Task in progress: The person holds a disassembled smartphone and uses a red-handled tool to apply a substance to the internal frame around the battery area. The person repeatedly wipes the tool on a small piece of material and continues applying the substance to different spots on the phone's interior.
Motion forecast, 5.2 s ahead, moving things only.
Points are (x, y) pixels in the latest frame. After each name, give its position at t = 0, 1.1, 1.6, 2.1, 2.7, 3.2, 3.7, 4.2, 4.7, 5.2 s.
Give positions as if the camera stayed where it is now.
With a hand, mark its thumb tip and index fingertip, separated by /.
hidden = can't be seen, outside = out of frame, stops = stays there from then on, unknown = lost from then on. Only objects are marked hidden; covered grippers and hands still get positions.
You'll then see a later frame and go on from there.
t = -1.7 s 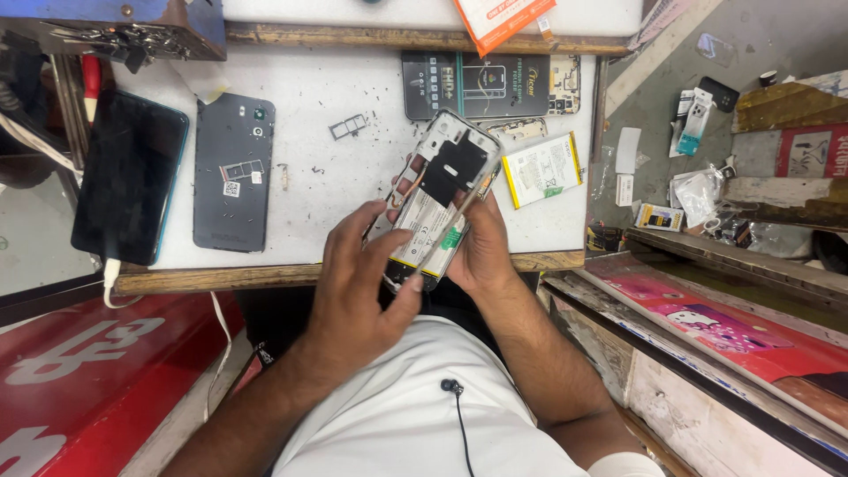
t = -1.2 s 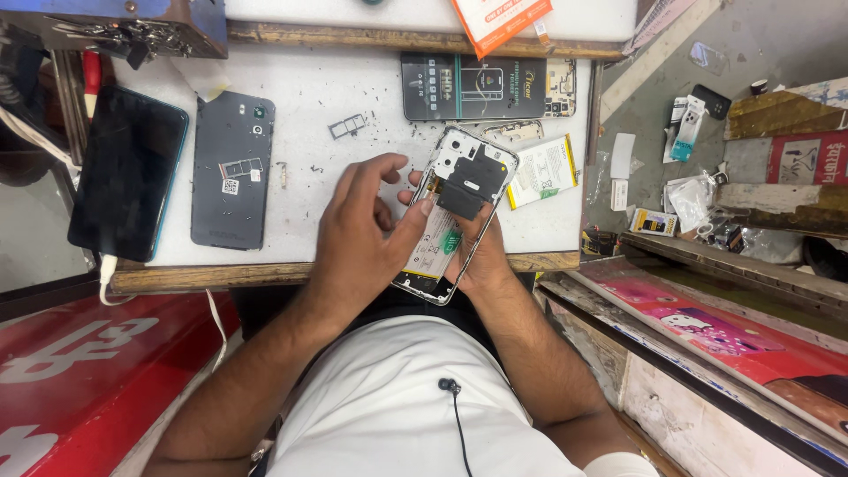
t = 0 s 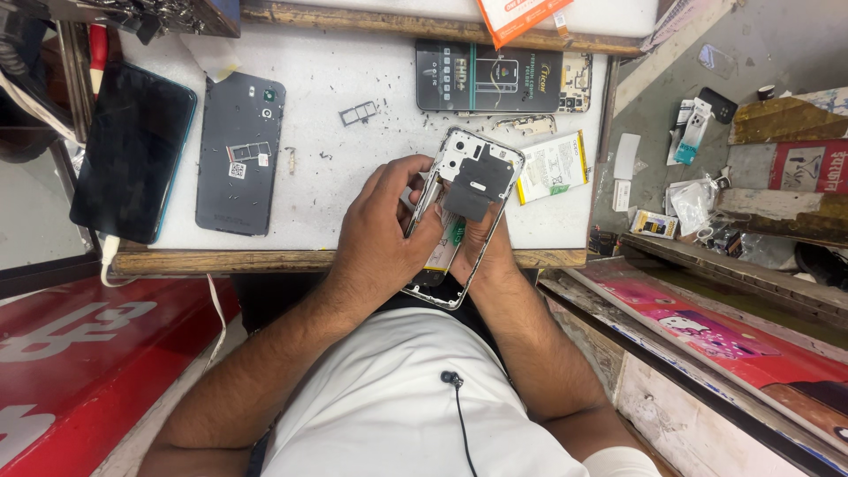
opened smartphone body with battery: (448, 228) (437, 211) (441, 219) (427, 247) (423, 260) (454, 212) (416, 297) (444, 307) (452, 303) (444, 301)
silver phone midframe with black patch: (460, 219) (440, 209) (441, 219) (427, 247) (423, 260) (456, 210) (417, 300) (444, 310) (452, 306) (444, 304)
left hand: (434, 214)/(426, 162) (406, 195)/(408, 153) (400, 225)/(401, 232) (404, 204)/(402, 225) (403, 191)/(405, 233) (386, 244)/(390, 255) (421, 242)/(411, 250) (423, 257)/(424, 267) (424, 323)/(426, 302) (413, 347)/(422, 320)
right hand: (468, 175)/(438, 161) (503, 154)/(437, 139) (480, 177)/(435, 167) (469, 198)/(435, 190) (485, 189)/(433, 203) (543, 192)/(499, 171) (439, 254)/(436, 284) (484, 251)/(450, 261) (497, 243)/(470, 265) (473, 299)/(449, 289)

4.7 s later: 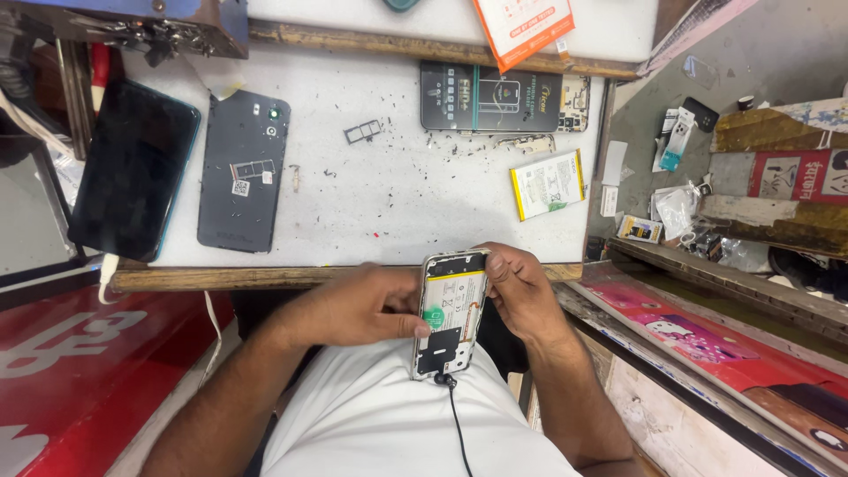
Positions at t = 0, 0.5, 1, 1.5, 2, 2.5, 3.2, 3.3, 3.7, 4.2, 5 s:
opened smartphone body with battery: (449, 313) (442, 311) (423, 258) (411, 263) (388, 200) (372, 182) (378, 178) (377, 175) (381, 181) (394, 198) (453, 241)
silver phone midframe with black patch: (449, 315) (442, 314) (423, 262) (408, 267) (390, 198) (377, 178) (382, 175) (381, 173) (384, 178) (410, 189) (456, 231)
left hand: (423, 333)/(423, 311) (412, 358)/(420, 330) (402, 306)/(420, 281) (355, 233)/(387, 267) (404, 225)/(371, 162) (396, 201)/(353, 149) (392, 194)/(360, 146) (388, 193)/(361, 146) (392, 195)/(369, 157) (438, 240)/(377, 153) (446, 266)/(445, 205)
right hand: (494, 254)/(467, 274) (471, 309)/(446, 298) (467, 284)/(445, 262) (461, 250)/(450, 240) (418, 239)/(423, 204) (422, 245)/(433, 208) (426, 260)/(443, 217) (427, 262)/(443, 219) (433, 252)/(445, 223) (454, 260)/(466, 213) (465, 248)/(481, 214)

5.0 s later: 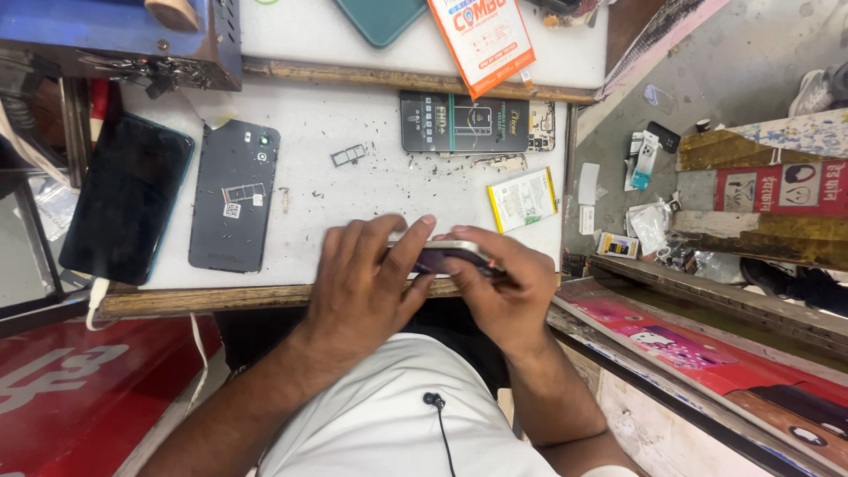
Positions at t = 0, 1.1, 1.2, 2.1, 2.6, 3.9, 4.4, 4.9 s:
opened smartphone body with battery: (437, 256) (408, 270) (392, 273) (339, 287) (252, 279) (383, 229) stops
silver phone midframe with black patch: (440, 246) (406, 275) (390, 278) (339, 286) (252, 278) (381, 229) stops
flat orange and white box: (481, 34) (481, 34) (481, 34) (481, 34) (473, 19) (383, 226) stops
red-handled screwdriver: (99, 99) (99, 99) (99, 99) (99, 99) (99, 99) (99, 99) (99, 99) (122, 98)
left hand: (432, 281)/(428, 220) (376, 282)/(382, 259) (385, 288)/(374, 248) (336, 297)/(336, 282) (244, 290)/(236, 276) (415, 258)/(420, 221) (127, 97)/(85, 76) (132, 94)/(101, 78)
right hand: (449, 262)/(462, 229) (429, 274)/(423, 259) (426, 274)/(423, 256) (422, 265)/(432, 274) (460, 96)/(493, 12) (454, 263)/(459, 220) (431, 264)/(450, 212) (433, 266)/(452, 213)

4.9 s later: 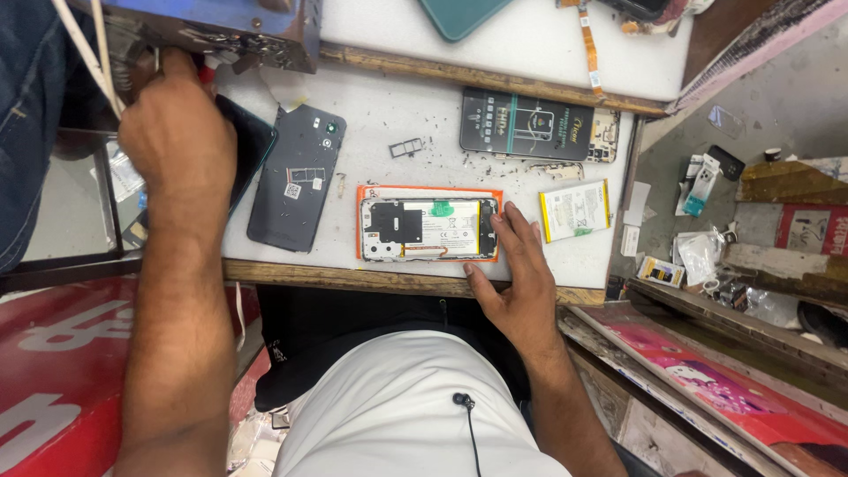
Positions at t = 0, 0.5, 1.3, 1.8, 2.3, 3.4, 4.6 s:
red-handled screwdriver: (205, 74) (212, 165) (177, 174) (196, 171) (200, 176) (256, 183) (256, 169)
left hand: (211, 72)/(187, 56) (248, 197)/(204, 155) (195, 162)/(176, 156) (214, 150)/(181, 146) (213, 155)/(136, 141) (256, 189)/(246, 175) (256, 177)/(236, 172)

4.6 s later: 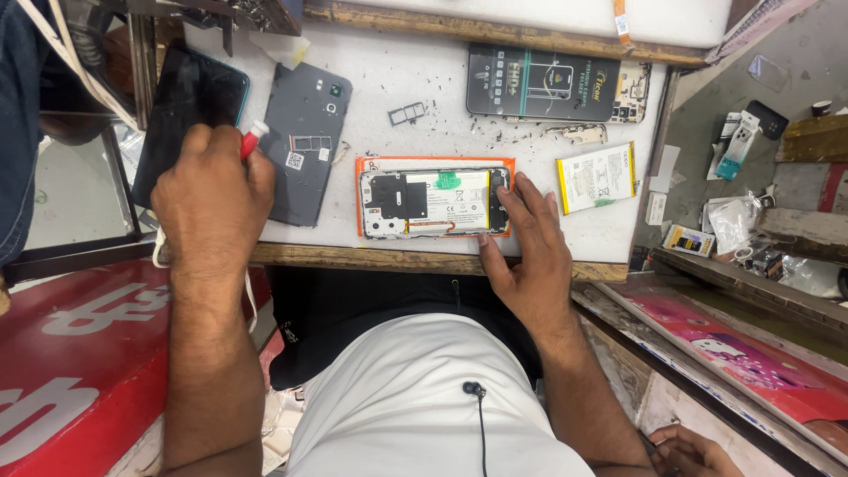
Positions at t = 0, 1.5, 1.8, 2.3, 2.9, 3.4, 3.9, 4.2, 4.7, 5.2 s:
red-handled screwdriver: (248, 146) (252, 167) (261, 178) (271, 185) (274, 181) (311, 165) (325, 151) (329, 152) hidden hidden
left hand: (255, 154)/(235, 150) (260, 179)/(246, 167) (266, 189)/(252, 179) (284, 192)/(282, 173) (300, 177)/(237, 145) (331, 162)/(269, 122) (346, 143)/(286, 111) (353, 147)/(292, 112) (404, 197)/(398, 179) (397, 194)/(416, 166)
right hand: (486, 237)/(503, 191) (484, 238)/(501, 193) (486, 239)/(500, 193) (487, 239)/(499, 199) (467, 245)/(454, 225) (462, 244)/(449, 222) (458, 242)/(445, 222) stops

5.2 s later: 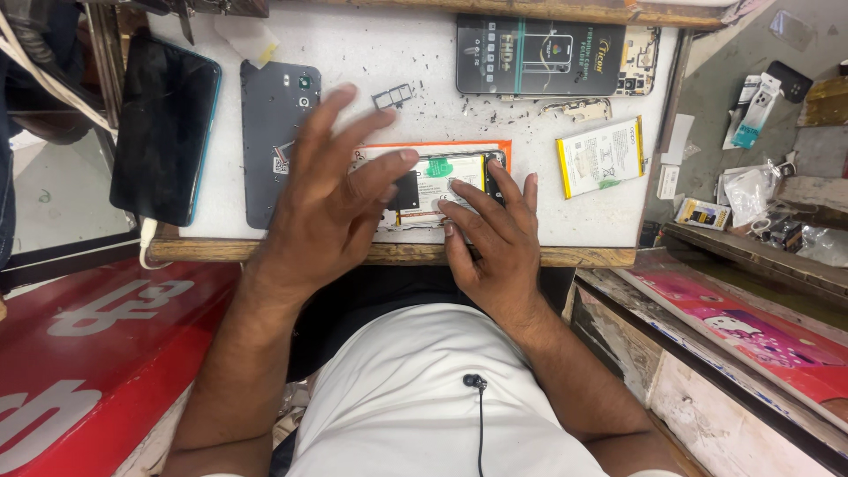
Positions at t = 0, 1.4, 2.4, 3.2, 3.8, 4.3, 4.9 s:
red-handled screwdriver: hidden hidden (391, 164) (327, 205) (375, 224) (341, 237) (182, 234)
left hand: (389, 184)/(404, 155) (398, 175)/(410, 141) (393, 164)/(405, 133) (329, 218)/(286, 159) (387, 237)/(371, 183) (356, 251)/(290, 196) (211, 240)/(91, 220)
right hand: (454, 227)/(441, 208) (398, 232)/(394, 205) (401, 233)/(394, 207) (414, 250)/(410, 234) (421, 244)/(420, 233) (443, 242)/(431, 247) outside

